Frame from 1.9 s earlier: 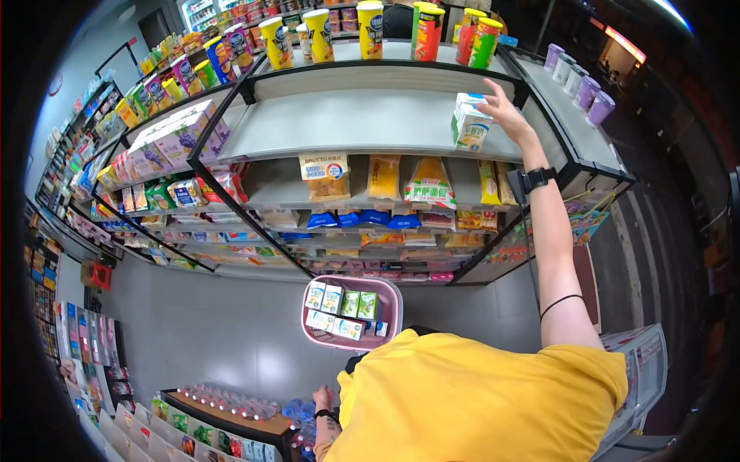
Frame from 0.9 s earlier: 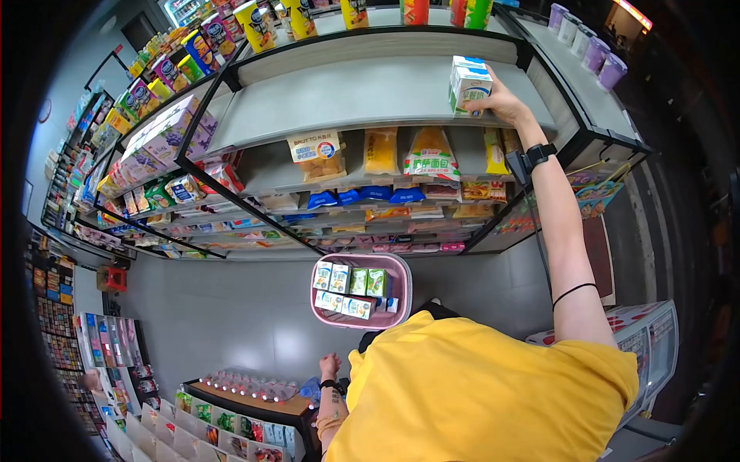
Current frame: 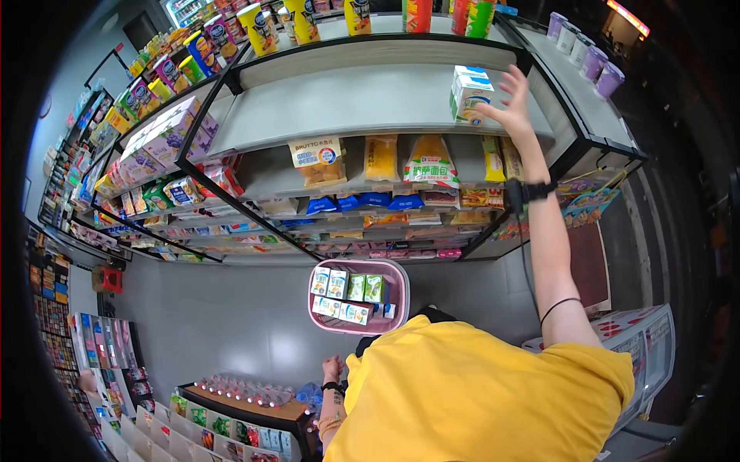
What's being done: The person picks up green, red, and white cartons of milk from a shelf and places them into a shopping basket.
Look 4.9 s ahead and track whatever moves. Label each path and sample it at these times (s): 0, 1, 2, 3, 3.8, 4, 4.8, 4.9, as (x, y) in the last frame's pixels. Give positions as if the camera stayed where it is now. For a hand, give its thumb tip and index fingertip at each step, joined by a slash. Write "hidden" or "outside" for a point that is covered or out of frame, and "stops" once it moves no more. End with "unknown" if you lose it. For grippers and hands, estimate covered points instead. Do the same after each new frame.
white and blue milk carton: (336, 284) (336, 284) (338, 278) (380, 306) (431, 236) (488, 83) (461, 62) (461, 63)
white and blue milk carton: (320, 281) (320, 281) (324, 275) (358, 305) (341, 314) (331, 324) (334, 345) (334, 344)
left hand: (337, 355)/(337, 358) (325, 312)/(310, 306) (346, 287)/(317, 267) (359, 305)/(347, 289) (330, 307)/(343, 302) (320, 319)/(330, 315) (324, 342)/(326, 335) (324, 341)/(326, 334)
right hand: (480, 104)/(506, 75) (469, 320)/(469, 326) (475, 361)/(474, 360) (372, 306)/(379, 290) (436, 244)/(422, 206) (498, 89)/(492, 42) (469, 66)/(460, 52) (465, 62)/(461, 56)

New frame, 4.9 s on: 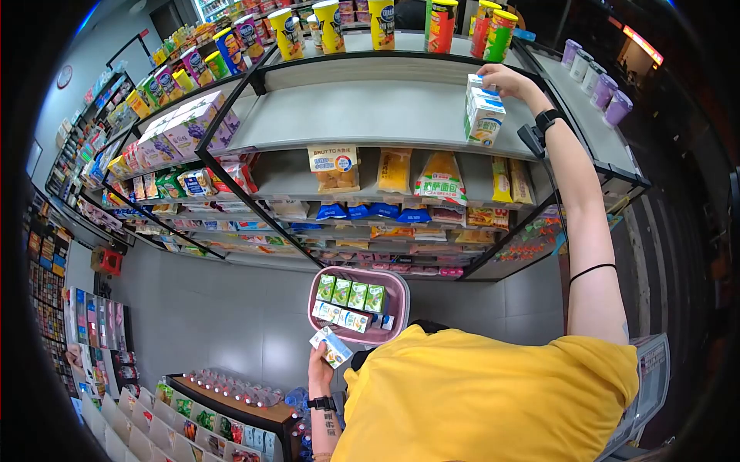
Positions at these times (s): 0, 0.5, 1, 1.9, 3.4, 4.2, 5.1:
white and blue milk carton: (331, 348) (331, 339) (330, 340) (344, 332) (467, 55) (473, 77) (474, 83)
left hand: (322, 343)/(324, 336) (321, 334)/(325, 327) (320, 335)/(324, 327) (339, 326)/(341, 316) (331, 346)/(324, 349) (337, 373)/(336, 376) (335, 370)/(336, 373)
right hand: (481, 85)/(478, 79) (477, 81)/(475, 80) (475, 83)/(472, 83) (417, 295)/(406, 278) (474, 57)/(469, 36) (472, 76)/(469, 68) (466, 75)/(471, 74)

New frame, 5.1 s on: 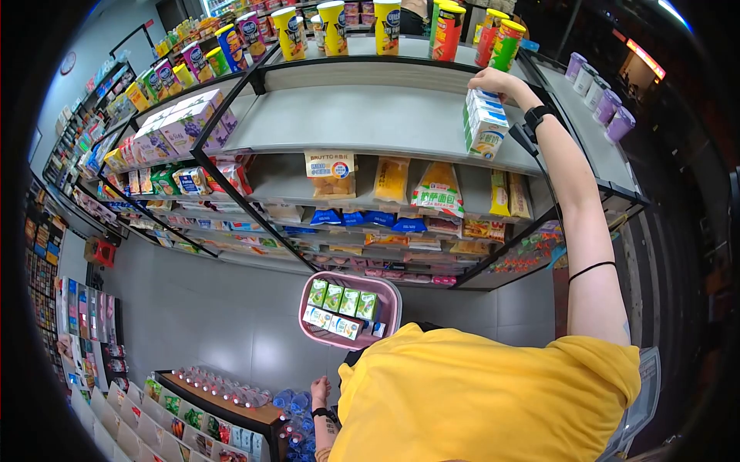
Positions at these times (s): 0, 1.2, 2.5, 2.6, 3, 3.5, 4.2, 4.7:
left hand: (325, 376)/(325, 378) (329, 361)/(328, 363) (330, 344)/(327, 348) (326, 345)/(323, 347) (319, 363)/(319, 367) (321, 359)/(320, 361) (329, 358)/(320, 345) (334, 359)/(318, 339)
right hand: (470, 85)/(475, 84) (577, 140)/(578, 130) (570, 148)/(578, 134) (570, 147)/(578, 134) (568, 150)/(578, 132) stops

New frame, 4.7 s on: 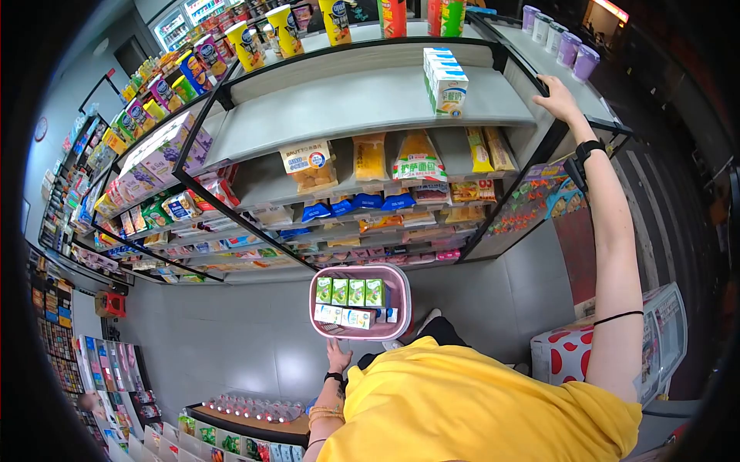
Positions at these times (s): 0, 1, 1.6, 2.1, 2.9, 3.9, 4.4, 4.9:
left hand: (353, 352)/(333, 336) (352, 349)/(335, 334) (354, 348)/(335, 335) (354, 349)/(335, 334) (354, 349)/(335, 334) (353, 349)/(335, 334) (353, 349)/(335, 334) (337, 327)/(321, 320)

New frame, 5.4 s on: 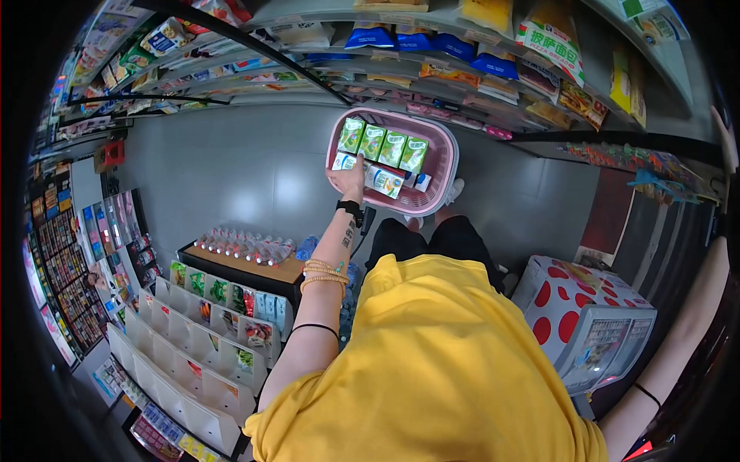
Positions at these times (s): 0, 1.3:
white and blue milk carton: (348, 166) (379, 178)
left hand: (361, 157)/(325, 170) (390, 175)/(355, 178)

